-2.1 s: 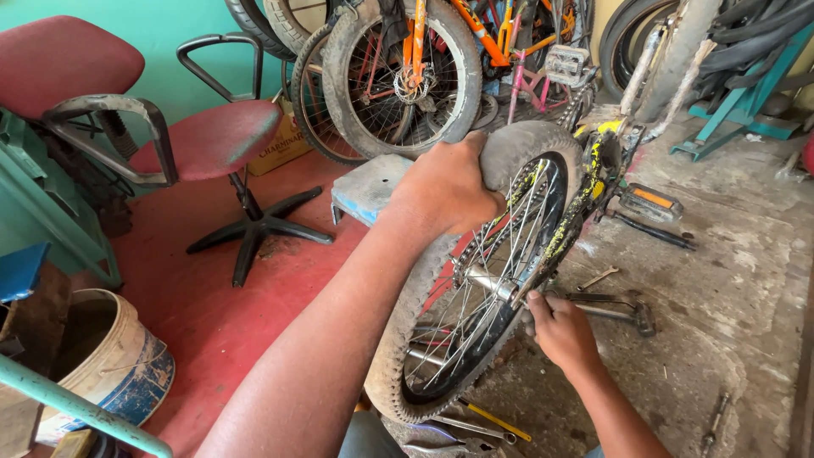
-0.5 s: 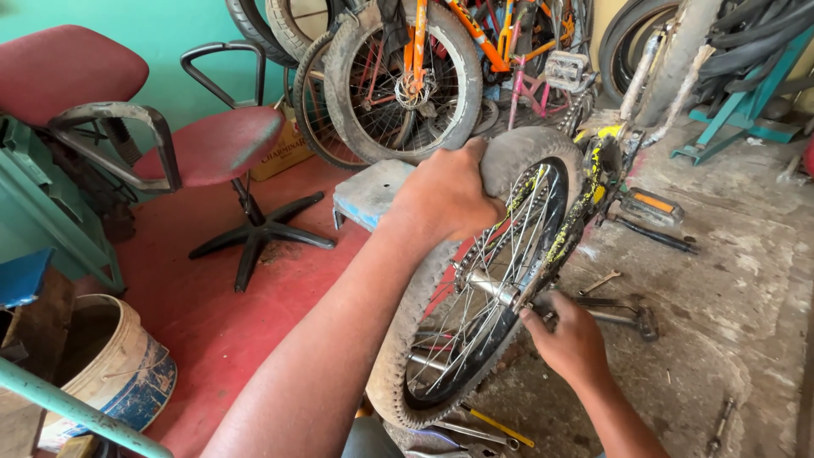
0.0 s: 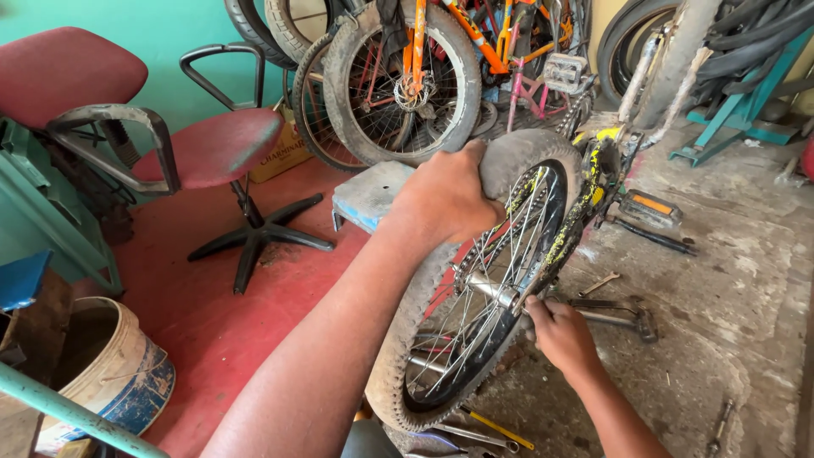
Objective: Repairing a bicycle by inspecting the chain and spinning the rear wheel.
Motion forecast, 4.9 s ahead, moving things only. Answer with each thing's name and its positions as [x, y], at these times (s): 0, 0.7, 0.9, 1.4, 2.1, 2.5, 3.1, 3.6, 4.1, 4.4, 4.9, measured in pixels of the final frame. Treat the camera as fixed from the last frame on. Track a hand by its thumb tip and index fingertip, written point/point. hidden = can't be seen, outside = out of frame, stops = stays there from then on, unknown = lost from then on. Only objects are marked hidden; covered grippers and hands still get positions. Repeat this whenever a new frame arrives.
bicycle rear wheel with fat dusty tire: [483, 281] [481, 284] [482, 283] [484, 285] [481, 283] [482, 285] [483, 284] [485, 287] [484, 287] [481, 288] [466, 289]
left hand: [488, 205]/[477, 152] [490, 208]/[478, 157] [489, 204]/[476, 160] [489, 205]/[477, 155] [487, 198]/[475, 151] [490, 205]/[479, 155] [491, 203]/[477, 153] [494, 207]/[478, 165] [498, 213]/[477, 163] [503, 209]/[468, 166] [438, 243]/[446, 229]

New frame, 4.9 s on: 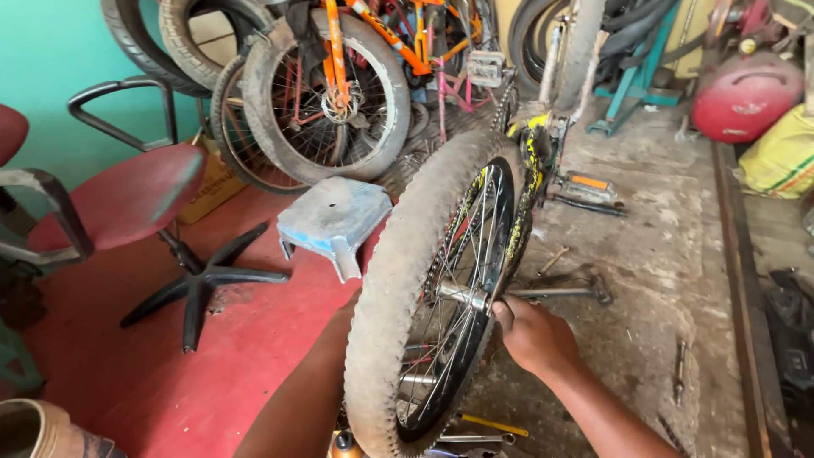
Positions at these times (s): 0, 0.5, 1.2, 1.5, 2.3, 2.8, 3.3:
left hand: [403, 257]/[406, 239] [379, 286]/[393, 276] [382, 258]/[410, 258] [374, 248]/[407, 249] [378, 445]/[380, 382] [291, 391]/[307, 371] [424, 260]/[389, 238]
right hand: [498, 305]/[499, 308] [465, 303]/[477, 307] [484, 301]/[485, 319] [484, 305]/[488, 305] [497, 305]/[506, 327] stops

